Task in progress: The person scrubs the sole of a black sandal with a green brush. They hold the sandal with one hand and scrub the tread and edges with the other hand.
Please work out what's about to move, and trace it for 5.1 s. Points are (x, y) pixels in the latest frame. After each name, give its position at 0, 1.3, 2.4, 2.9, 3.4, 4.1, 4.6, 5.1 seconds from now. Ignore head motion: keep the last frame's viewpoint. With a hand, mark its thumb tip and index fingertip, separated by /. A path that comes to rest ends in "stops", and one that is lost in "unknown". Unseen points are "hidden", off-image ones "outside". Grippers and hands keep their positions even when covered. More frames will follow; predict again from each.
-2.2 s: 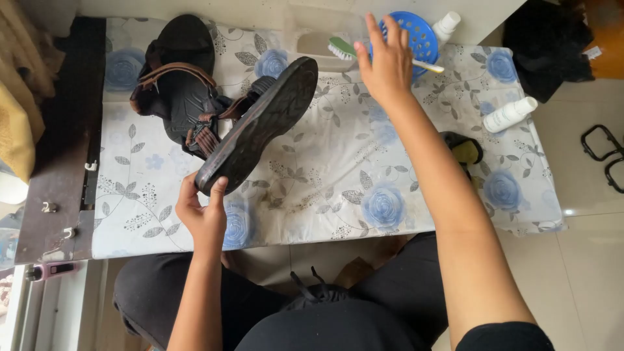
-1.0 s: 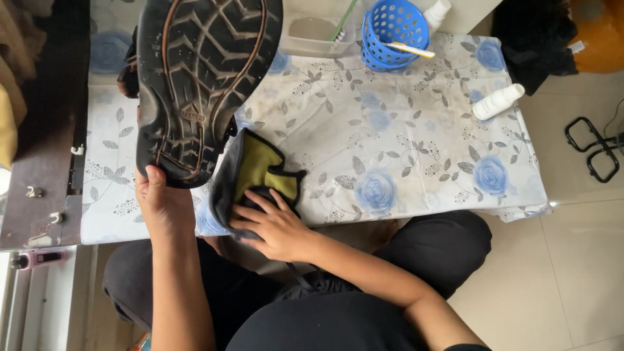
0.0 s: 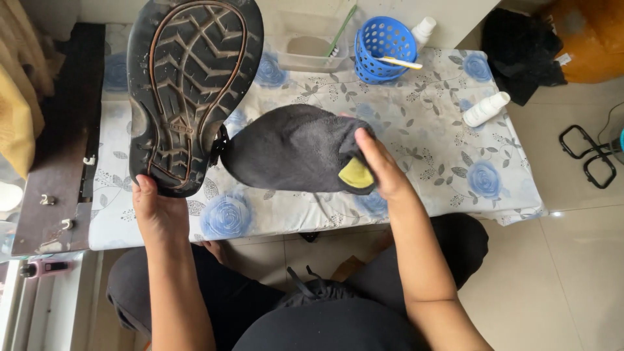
black sandal with brown straps: (190, 93) (303, 142) (300, 141) (300, 147) (295, 146) (293, 147) (295, 145) (297, 141)
green scrub brush: (341, 31) (341, 31) (323, 30) (335, 31) (331, 49) (326, 104) (323, 141) (291, 174)
dark gray and yellow cloth: (300, 149) (338, 160) stops
white and yellow toothbrush: (400, 62) (400, 62) (400, 45) (393, 49) stops
left hand: (136, 168)/(145, 153) (284, 178)/(275, 171) (281, 180)/(271, 173) (286, 184)/(272, 184) (284, 182)/(270, 184) (284, 183)/(271, 177) (290, 185)/(273, 176) (290, 186)/(274, 177)
right hand: (360, 128)/(335, 122) (353, 38)/(323, 13) (355, 49)/(353, 33) (362, 66)/(354, 41) (350, 86)/(351, 66) (364, 116)/(352, 133) (343, 158)/(352, 158) (309, 200)/(303, 183)

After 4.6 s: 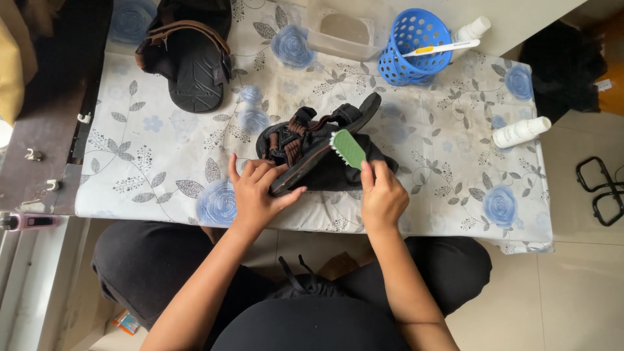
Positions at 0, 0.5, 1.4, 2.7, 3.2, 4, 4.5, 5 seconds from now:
green scrub brush: (353, 154) (308, 188) (324, 173) (323, 175) (300, 193) (300, 195) (303, 192) (287, 213)
left hand: (301, 185)/(285, 172) (300, 186)/(285, 173) (291, 190)/(289, 173) (287, 194)/(277, 186) (280, 203)/(274, 184) (262, 204)/(276, 184) (255, 211)/(274, 183) (254, 211)/(276, 183)
right hand: (363, 164)/(373, 166) (319, 207)/(317, 188) (332, 192)/(331, 183) (333, 195)/(329, 187) (311, 211)/(308, 204) (309, 216)/(304, 209) (315, 213)/(309, 205) (302, 227)/(292, 219)

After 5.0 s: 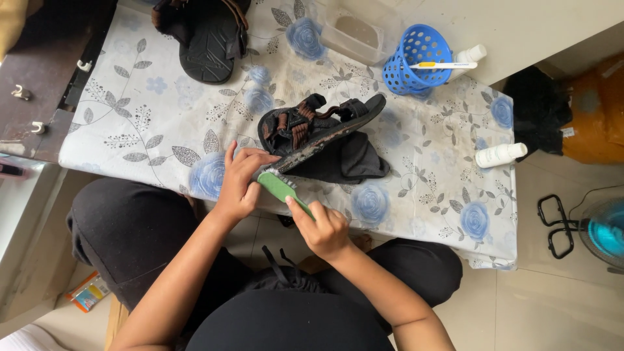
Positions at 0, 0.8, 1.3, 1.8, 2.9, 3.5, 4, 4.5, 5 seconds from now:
green scrub brush: (284, 192) (310, 169) (346, 142) (312, 170) (313, 171) (314, 170) (345, 145) (298, 179) (304, 173)
left hand: (251, 186)/(278, 162) (259, 183)/(279, 159) (281, 172)/(280, 161) (286, 170)/(279, 161) (288, 170)/(281, 160) (289, 171)/(282, 159) (286, 170)/(280, 159) (299, 193)/(270, 151) (267, 212)/(266, 153)
right hand: (298, 207)/(290, 198) (317, 192)/(313, 179) (353, 166)/(350, 153) (324, 191)/(319, 181) (326, 190)/(321, 179) (324, 190)/(318, 181) (349, 169)/(347, 154) (313, 197)/(302, 185) (317, 192)/(305, 180)

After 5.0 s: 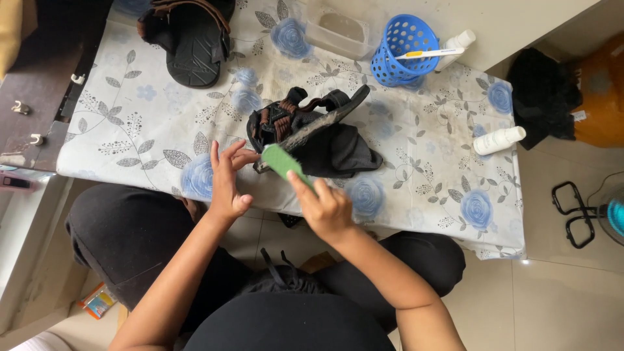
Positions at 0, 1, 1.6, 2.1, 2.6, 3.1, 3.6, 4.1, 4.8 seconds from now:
green scrub brush: (288, 168) (304, 157) (312, 148) (354, 120) (346, 126) (349, 122) (320, 141) (325, 133) (302, 157)
left hand: (250, 207)/(250, 150) (265, 178)/(259, 156) (280, 160)/(270, 153) (285, 161)/(272, 152) (290, 161)/(278, 149) (288, 161)/(278, 153) (286, 160)/(272, 154) stops
right hand: (302, 186)/(289, 175) (313, 177)/(306, 165) (325, 168)/(319, 158) (358, 143)/(354, 129) (353, 146)/(349, 134) (352, 147)/(347, 133) (328, 163)/(322, 148) (335, 158)/(331, 151) (314, 180)/(312, 173)

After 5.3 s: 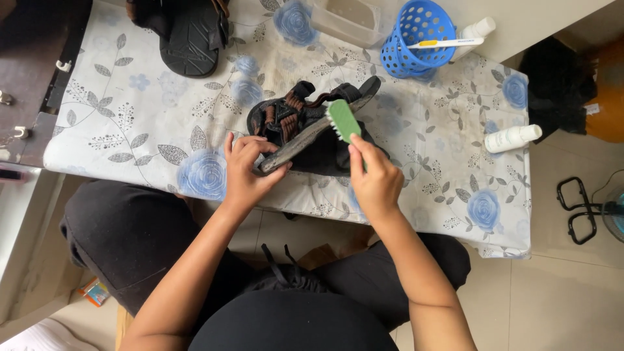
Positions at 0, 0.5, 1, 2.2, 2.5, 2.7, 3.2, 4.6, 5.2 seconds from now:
green scrub brush: (346, 125) (294, 168) (343, 127) (335, 129) (315, 147) (301, 157) (330, 135) (300, 155) (324, 136)
right hand: (352, 148)/(351, 139) (311, 189)/(305, 180) (347, 152)/(345, 142) (342, 152)/(340, 143) (327, 167)/(323, 162) (314, 178)/(309, 172) (336, 159)/(332, 145) (310, 180)/(299, 167) (329, 160)/(321, 145)

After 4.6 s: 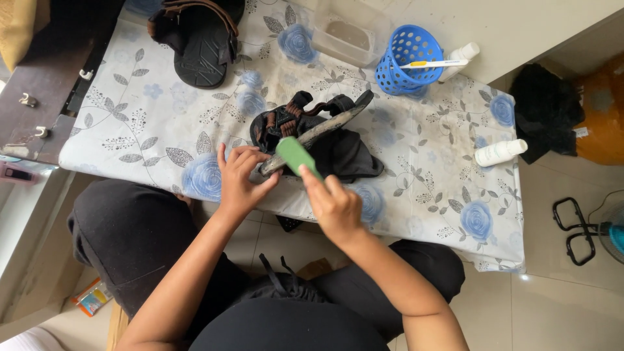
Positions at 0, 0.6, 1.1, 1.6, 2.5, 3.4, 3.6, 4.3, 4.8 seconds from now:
green scrub brush: (299, 160) (322, 143) (311, 156) (316, 152) (294, 160) (308, 152) (336, 135) (346, 131) (292, 169)
left hand: (279, 170)/(268, 164) (280, 170)/(269, 163) (278, 171)/(268, 164) (282, 177)/(268, 159) (248, 134)/(262, 133) (249, 148)/(277, 148) (275, 159)/(281, 151) (280, 173)/(271, 154) (281, 175)/(268, 153)
right hand: (308, 184)/(298, 170) (327, 165)/(319, 151) (322, 178)/(313, 166) (320, 175)/(318, 167) (306, 183)/(295, 171) (316, 174)/(310, 160) (339, 158)/(335, 144) (354, 152)/(350, 141) (307, 186)/(299, 179)

